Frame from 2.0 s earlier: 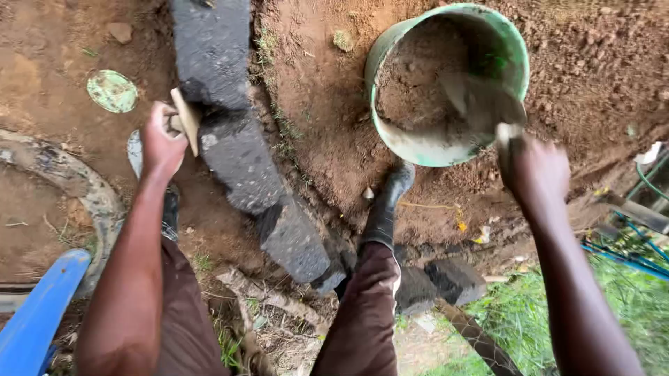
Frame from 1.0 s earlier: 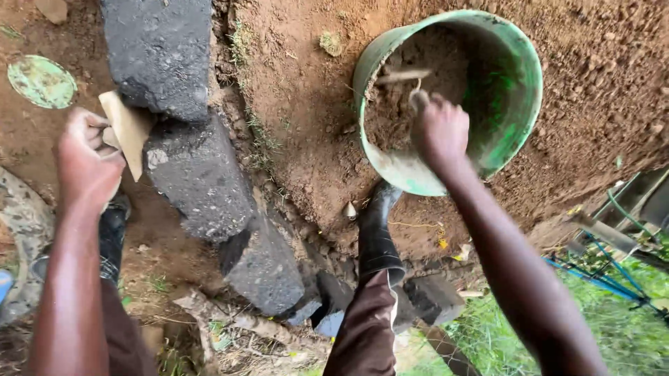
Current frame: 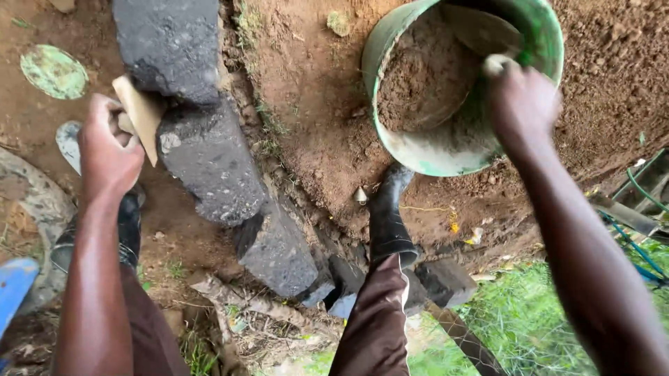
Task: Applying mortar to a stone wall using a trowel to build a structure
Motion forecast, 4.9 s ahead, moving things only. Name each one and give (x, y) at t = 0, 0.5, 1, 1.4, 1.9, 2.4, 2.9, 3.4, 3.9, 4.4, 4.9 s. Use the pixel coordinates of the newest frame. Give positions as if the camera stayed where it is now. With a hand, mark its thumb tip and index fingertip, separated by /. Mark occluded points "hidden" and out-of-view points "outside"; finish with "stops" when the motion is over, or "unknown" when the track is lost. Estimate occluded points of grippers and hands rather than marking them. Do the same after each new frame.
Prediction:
metal trowel with pale handle: (485, 38) (440, 65) (425, 95) (417, 81) (443, 95) (431, 137) (259, 201) (191, 193) (170, 124) (174, 123) (222, 147)
wooden hand float: (138, 117) (150, 124) (154, 118) (140, 114) (146, 115) (142, 116) (139, 111) (133, 101) (134, 105) stops
left hand: (136, 135)/(126, 115) (144, 139)/(141, 118) (152, 138)/(142, 113) (134, 134)/(124, 107) (140, 135)/(138, 114) (134, 130)/(132, 115) (138, 127)/(133, 115) (136, 126)/(126, 91) (133, 127)/(127, 110) (135, 123)/(128, 109) (134, 119)/(127, 104)
right hand: (504, 76)/(499, 79) (446, 95)/(448, 102) (428, 99)/(415, 119) (419, 96)/(415, 104) (432, 140)/(411, 144) (432, 197)/(405, 202) (311, 233)/(298, 261) (240, 282)/(276, 318) (202, 167)/(207, 156) (215, 192)/(224, 162) (261, 218)/(267, 186)

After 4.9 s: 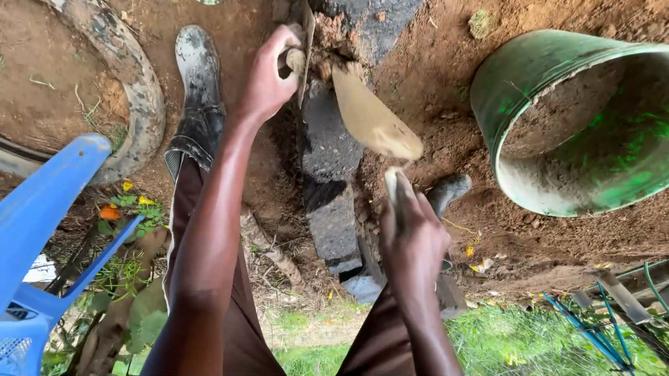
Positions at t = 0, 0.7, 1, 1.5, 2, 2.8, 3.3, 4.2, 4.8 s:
metal trowel with pale handle: (380, 125) (422, 170) (607, 141) (573, 110) (559, 124) (564, 165) (422, 140) (447, 55) (375, 110)
wooden hand float: (304, 54) (286, 61) (284, 65) (299, 72) (292, 60) (308, 68) (311, 62) (309, 55) (311, 51)
left hand: (294, 65)/(299, 51) (278, 74)/(281, 54) (280, 77)/(278, 57) (295, 80)/(297, 64) (292, 71)/(284, 47) (295, 73)/(301, 70) (303, 80)/(308, 63) stops
right hand: (393, 200)/(405, 173) (437, 261)/(441, 234) (602, 157)/(589, 185) (544, 129)/(533, 141) (550, 141)/(532, 138) (541, 247)/(523, 238) (421, 226)/(418, 198) (446, 171)/(471, 127) (398, 180)/(403, 140)

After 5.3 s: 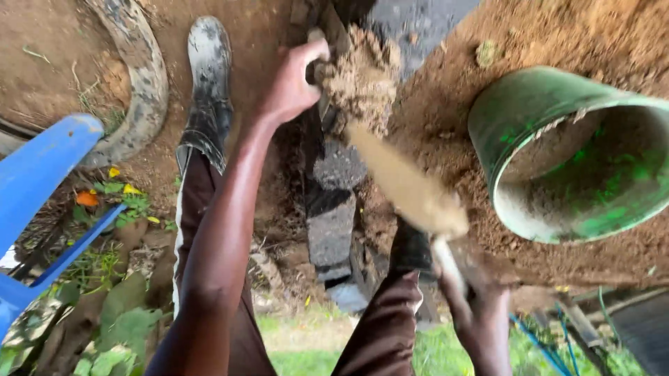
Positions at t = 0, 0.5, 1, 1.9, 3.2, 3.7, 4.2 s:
metal trowel with pale handle: (414, 192) (422, 160) (408, 118) (385, 171) (407, 144) (382, 100) (402, 96)
left hand: (314, 82)/(327, 66) (321, 77)/(328, 61) (318, 80)/(331, 56) stops
right hand: (442, 271)/(441, 243) (452, 219)/(458, 201) (418, 170)/(423, 151) (408, 249)/(422, 227) (420, 226)/(427, 208) (406, 171)/(383, 189) (425, 163)/(428, 172)

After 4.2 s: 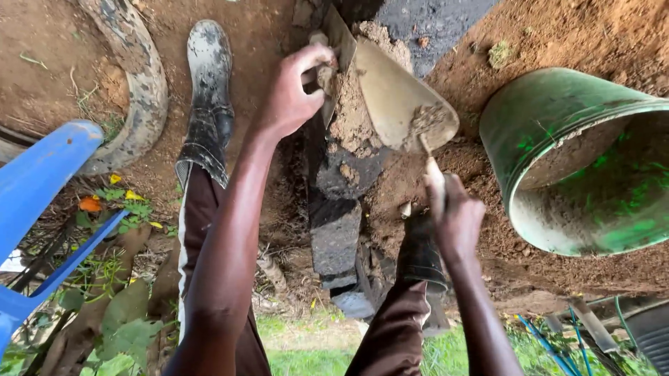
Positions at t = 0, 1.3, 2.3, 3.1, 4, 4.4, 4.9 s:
metal trowel with pale handle: (408, 108) (404, 94) (555, 208) (556, 178) (526, 202) (432, 118) (437, 148)
wooden hand float: (334, 67) (294, 68) (288, 74) (289, 76) (296, 70) (289, 69) (290, 70)
left hand: (317, 87)/(335, 61) (300, 84)/(288, 46) (289, 88)/(282, 48) (288, 85)/(285, 49) (298, 85)/(292, 45) (284, 89)/(280, 44) (292, 95)/(283, 47)
right hand: (432, 179)/(435, 186) (415, 131)/(409, 147) (550, 299)/(555, 289) (541, 215)/(531, 222) (511, 284)/(501, 264) (406, 167)/(396, 161) (412, 245)/(409, 214)

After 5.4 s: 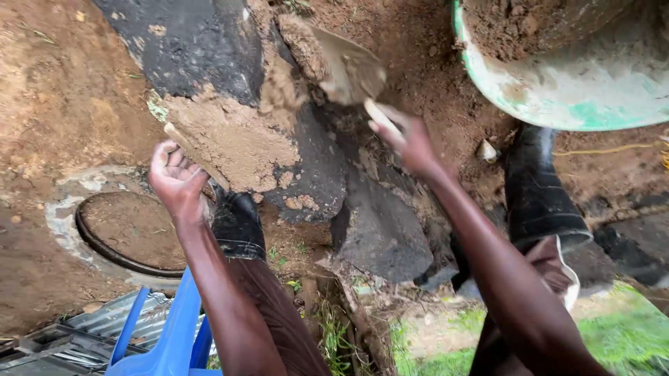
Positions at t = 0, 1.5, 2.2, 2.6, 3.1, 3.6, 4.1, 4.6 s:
metal trowel with pale handle: (347, 69) (625, 166) (336, 85) (308, 130) (308, 117) (228, 97) (322, 183) (339, 192)
wooden hand float: (197, 157) (200, 155) (208, 152) (203, 149) (205, 154) (210, 153) (198, 154) (223, 160)
left hand: (205, 172)/(177, 151) (205, 172)/(178, 143) (217, 172)/(186, 142) (216, 170)/(184, 142) (218, 169)/(185, 141) (216, 170)/(188, 145) (206, 158)/(189, 144) (226, 182)/(208, 153)
right hand: (372, 130)/(371, 105) (526, 267)/(528, 257) (372, 115)/(385, 133) (379, 141)/(369, 167) (360, 131)/(377, 144) (283, 159)/(305, 166) (377, 238)/(378, 230) (392, 246)/(404, 222)

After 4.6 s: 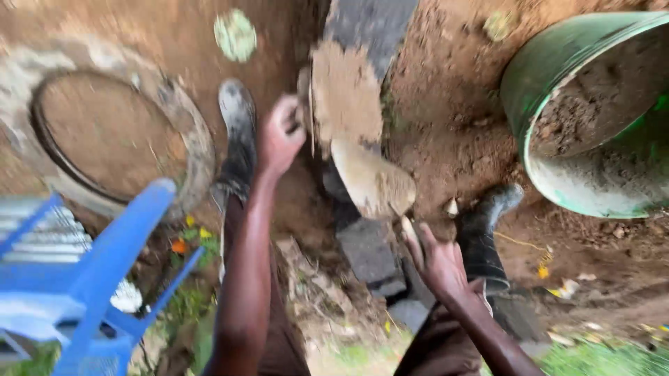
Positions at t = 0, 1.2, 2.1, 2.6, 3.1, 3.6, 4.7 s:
metal trowel with pale handle: (378, 183) (578, 226) (624, 204) (647, 215) outside (663, 216) (626, 290)
wooden hand float: (307, 110) (309, 206) (309, 219) (336, 202) (330, 203) (330, 208) (338, 212)
green plastic bucket: (594, 115) (594, 115) (573, 137) (550, 153) (632, 197) (637, 154) (547, 200)
left hand: (298, 129)/(299, 98) (308, 215)/(294, 196) (311, 232)/(306, 212) (336, 216)/(339, 207) (322, 218)/(325, 195) (328, 214)/(324, 197) (334, 210)/(336, 199)
right hand: (409, 238)/(418, 226) (532, 253)/(541, 263) (575, 171)/(587, 180) (604, 181)/(602, 184) (594, 194)/(606, 192) (569, 187)/(558, 183) (544, 303)/(560, 302)

